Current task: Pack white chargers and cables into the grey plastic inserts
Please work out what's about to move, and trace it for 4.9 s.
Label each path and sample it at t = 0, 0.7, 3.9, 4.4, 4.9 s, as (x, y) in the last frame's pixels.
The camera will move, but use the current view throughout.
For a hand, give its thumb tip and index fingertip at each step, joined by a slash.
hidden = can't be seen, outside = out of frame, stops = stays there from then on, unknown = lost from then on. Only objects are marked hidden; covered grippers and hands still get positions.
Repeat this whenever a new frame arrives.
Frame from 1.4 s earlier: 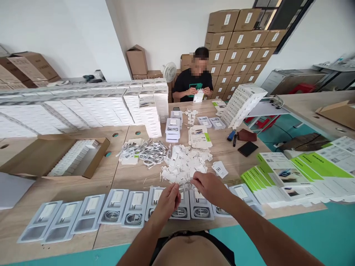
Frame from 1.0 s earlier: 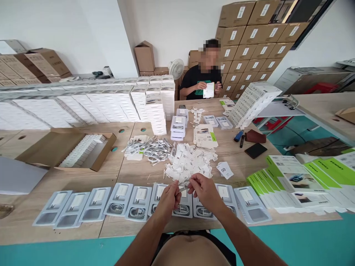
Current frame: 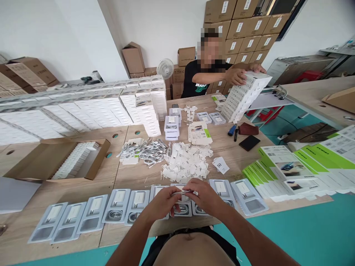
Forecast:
coiled white cable: (183, 191) (181, 190) hidden hidden (211, 213)
coiled white cable: hidden hidden (103, 156) (128, 214) (84, 224)
left hand: (182, 194)/(184, 198) (178, 192)/(184, 187) (107, 153)/(109, 156) (122, 204)/(125, 224) (83, 214)/(90, 226)
right hand: (187, 193)/(182, 192) (185, 185)/(186, 188) unknown

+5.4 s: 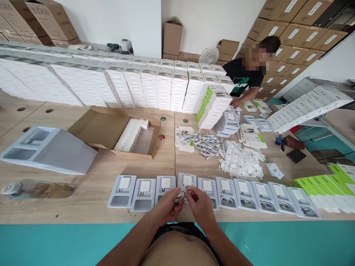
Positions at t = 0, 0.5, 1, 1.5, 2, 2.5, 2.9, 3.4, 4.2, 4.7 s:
coiled white cable: (182, 194) (188, 186) (184, 186) (184, 186) (180, 185) (164, 198) (167, 201) (167, 199) (167, 204) (167, 204)
coiled white cable: hidden hidden hidden hidden hidden hidden hidden hidden (209, 140) (190, 179)
left hand: (180, 187)/(183, 195) (188, 189)/(189, 184) (184, 185)/(186, 179) (182, 186)/(187, 186) (182, 186)/(187, 185) (168, 201)/(176, 196) (166, 209)/(172, 207) (162, 208)/(169, 203) (168, 180)/(169, 177) (188, 177)/(185, 184)
right hand: (187, 193)/(187, 190) (198, 185)/(194, 187) (193, 189)/(193, 191) (188, 182)/(189, 185) (186, 183)/(185, 188) (181, 197)/(181, 194) (191, 198)/(189, 197) (194, 171)/(193, 171) (210, 138)/(208, 139) (205, 177)/(201, 165)

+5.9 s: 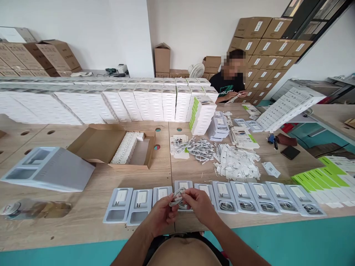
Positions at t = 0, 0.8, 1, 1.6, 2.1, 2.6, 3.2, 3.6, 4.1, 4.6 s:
coiled white cable: (177, 198) (177, 198) (174, 193) (173, 194) (161, 212) (139, 219) stops
coiled white cable: hidden hidden hidden hidden hidden hidden hidden (176, 144) (161, 179) (158, 197)
left hand: (174, 193)/(178, 201) (177, 197)/(175, 206) (171, 195)/(169, 202) (175, 198)/(174, 202) (156, 208)/(161, 215) (137, 228)/(143, 220) (135, 229)/(143, 215) unknown
right hand: (182, 193)/(182, 199) (184, 193)/(180, 194) (185, 191)/(184, 195) (178, 190)/(179, 189) (167, 209)/(161, 205) (171, 204)/(167, 202) (183, 159)/(181, 160) (178, 147)/(177, 147) (166, 192)/(163, 192) (167, 187)/(169, 191)

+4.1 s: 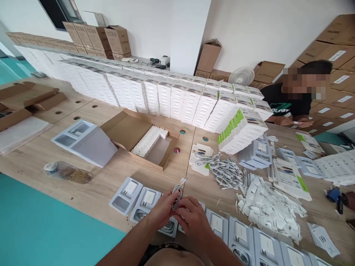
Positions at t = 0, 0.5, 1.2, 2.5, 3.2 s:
coiled white cable: (177, 195) (169, 214) (168, 216) (167, 211) (164, 213)
left hand: (179, 190)/(183, 192) (168, 203)/(170, 216) (167, 208)/(171, 218) (165, 214)/(167, 217) (168, 223)/(169, 220)
right hand: (179, 212)/(176, 211) (181, 207)/(182, 212) (173, 214)/(172, 220) (176, 207)/(175, 212) (168, 212)/(169, 205)

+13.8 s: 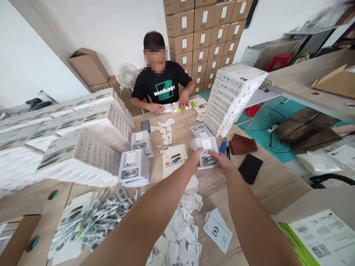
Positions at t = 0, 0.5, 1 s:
stack of filled grey plastic inserts: (206, 153) (190, 167) (164, 191)

